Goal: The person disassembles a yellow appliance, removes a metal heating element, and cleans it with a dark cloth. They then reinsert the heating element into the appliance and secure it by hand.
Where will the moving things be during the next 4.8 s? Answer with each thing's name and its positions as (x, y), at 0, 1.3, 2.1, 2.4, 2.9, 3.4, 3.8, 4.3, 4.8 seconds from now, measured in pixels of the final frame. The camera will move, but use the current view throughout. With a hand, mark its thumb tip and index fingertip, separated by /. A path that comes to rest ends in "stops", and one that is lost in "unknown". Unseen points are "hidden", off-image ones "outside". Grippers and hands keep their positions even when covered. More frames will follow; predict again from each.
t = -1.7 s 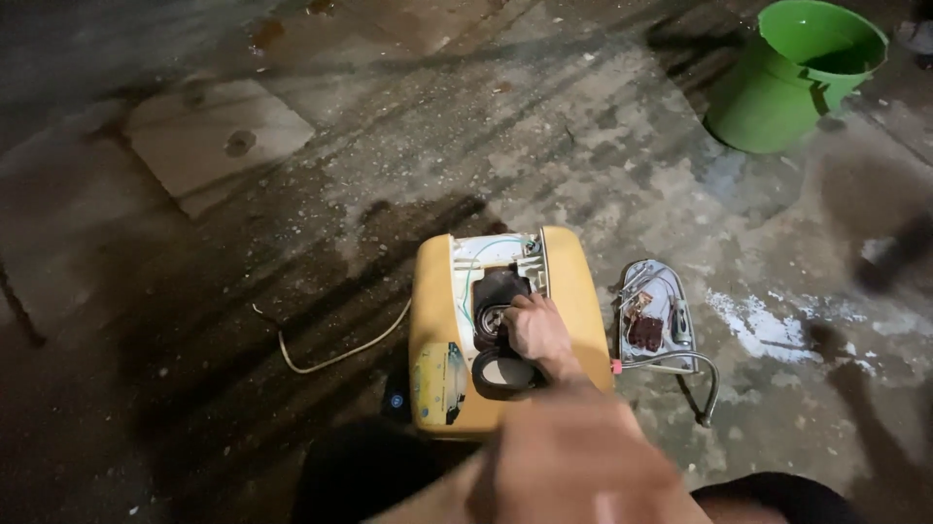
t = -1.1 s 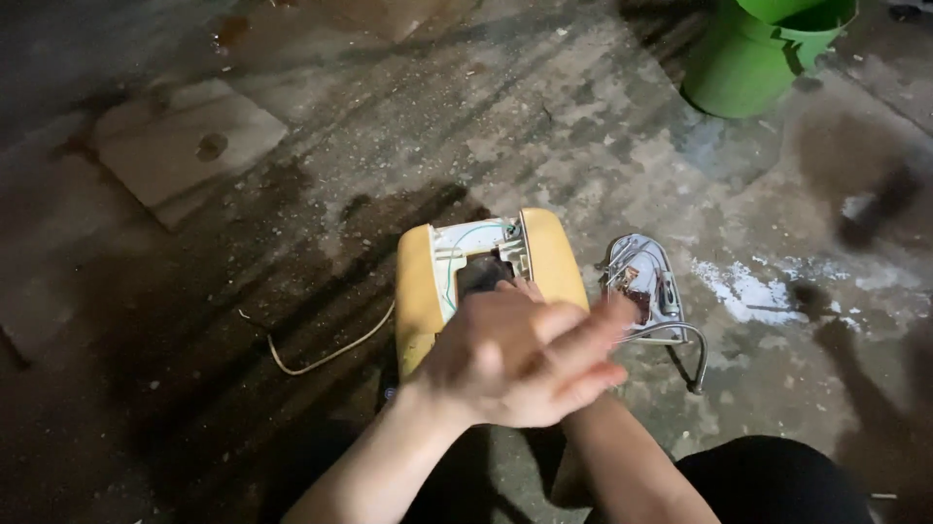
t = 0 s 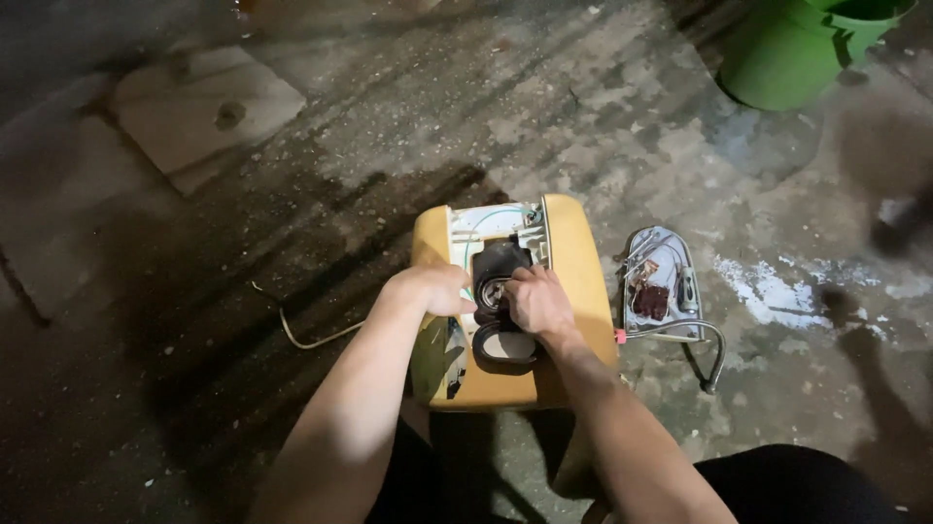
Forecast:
black rubber gasket ring: (506, 348) (506, 348) (506, 348) (506, 348) (506, 348) (506, 348) (506, 348) (506, 348) (535, 326)
left hand: (478, 303)/(467, 285) (490, 302)/(488, 287) (487, 331)/(476, 303) (491, 324)/(482, 302) (487, 286)/(486, 283) stops
right hand: (506, 294)/(512, 297) (509, 293)/(514, 297) (506, 293)/(510, 293) (505, 291)/(507, 290) (506, 291)/(508, 292) (506, 289)/(511, 294) (508, 290)/(512, 294) (512, 290)/(520, 289) (556, 312)/(560, 299)

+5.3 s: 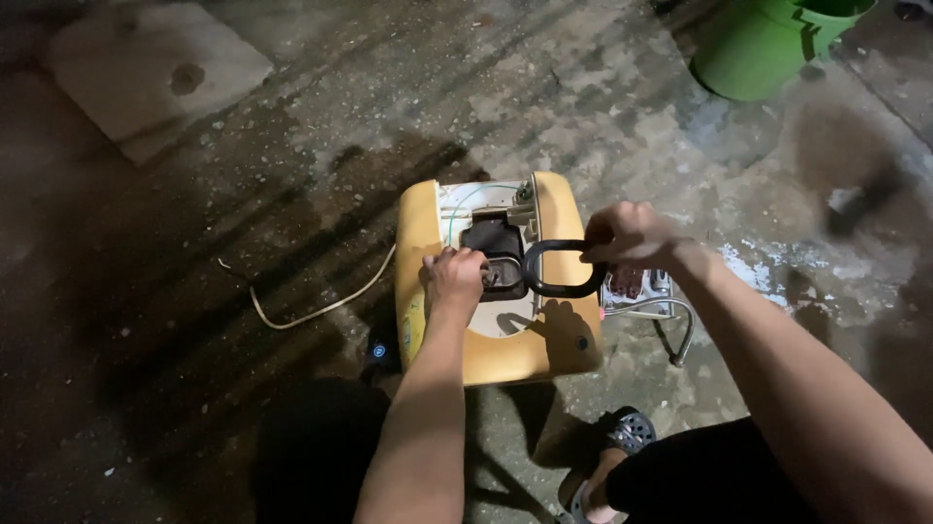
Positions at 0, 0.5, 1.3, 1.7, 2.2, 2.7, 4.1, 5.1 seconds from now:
black rubber gasket ring: (564, 268) (558, 271) (513, 273) (507, 276) (502, 280) stops
left hand: (485, 265)/(483, 267) (500, 269)/(484, 266) (506, 271)/(488, 265) (506, 271)/(486, 264) (503, 273)/(491, 267) (492, 278)/(491, 275) (490, 276)/(485, 271) (491, 287)/(492, 276)
right hand: (581, 264)/(588, 250) (564, 249)/(561, 245) (543, 278)/(514, 239) (511, 290)/(519, 261) (513, 280)/(521, 276) (509, 281)/(516, 279) (505, 287)/(511, 284) (504, 283)/(508, 277)

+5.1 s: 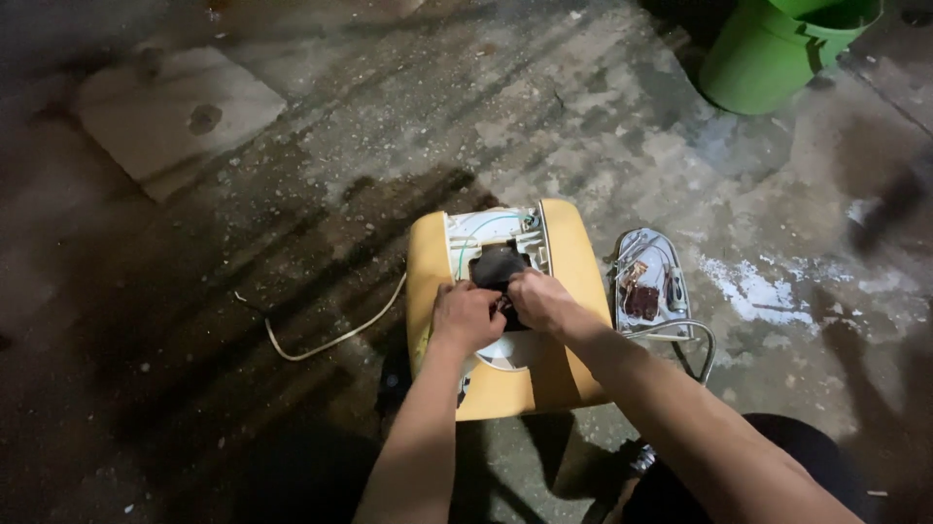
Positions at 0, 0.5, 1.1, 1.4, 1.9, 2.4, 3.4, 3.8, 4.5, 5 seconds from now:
left hand: (499, 312)/(500, 300) (500, 326)/(498, 307) (501, 329)/(497, 322) (497, 325)/(493, 319) (490, 317)/(491, 311) (504, 309)/(504, 318) (485, 295)/(493, 288) (493, 299)/(492, 295) (487, 282)/(487, 287) (490, 284)/(484, 281)

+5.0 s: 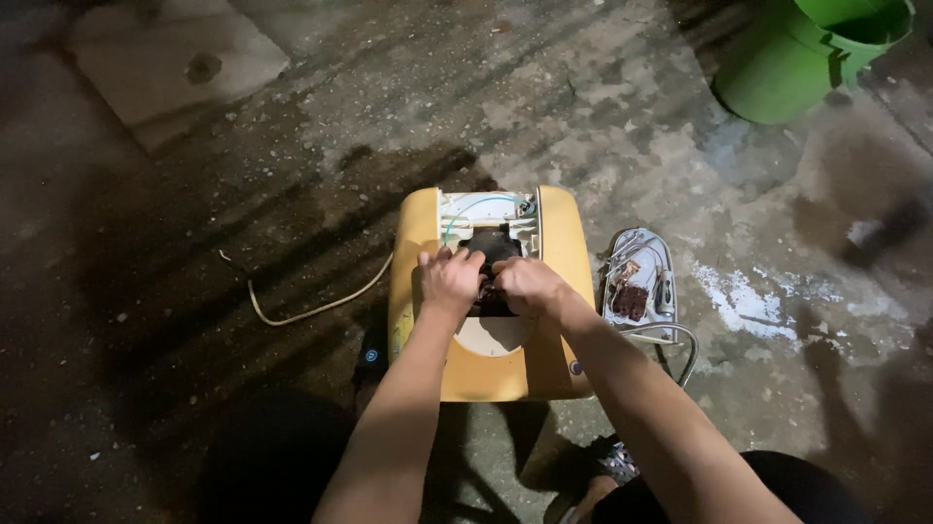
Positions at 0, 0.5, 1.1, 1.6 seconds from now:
left hand: (481, 273)/(474, 269) (488, 296)/(483, 285) (488, 273)/(492, 272) (485, 273)/(484, 272)

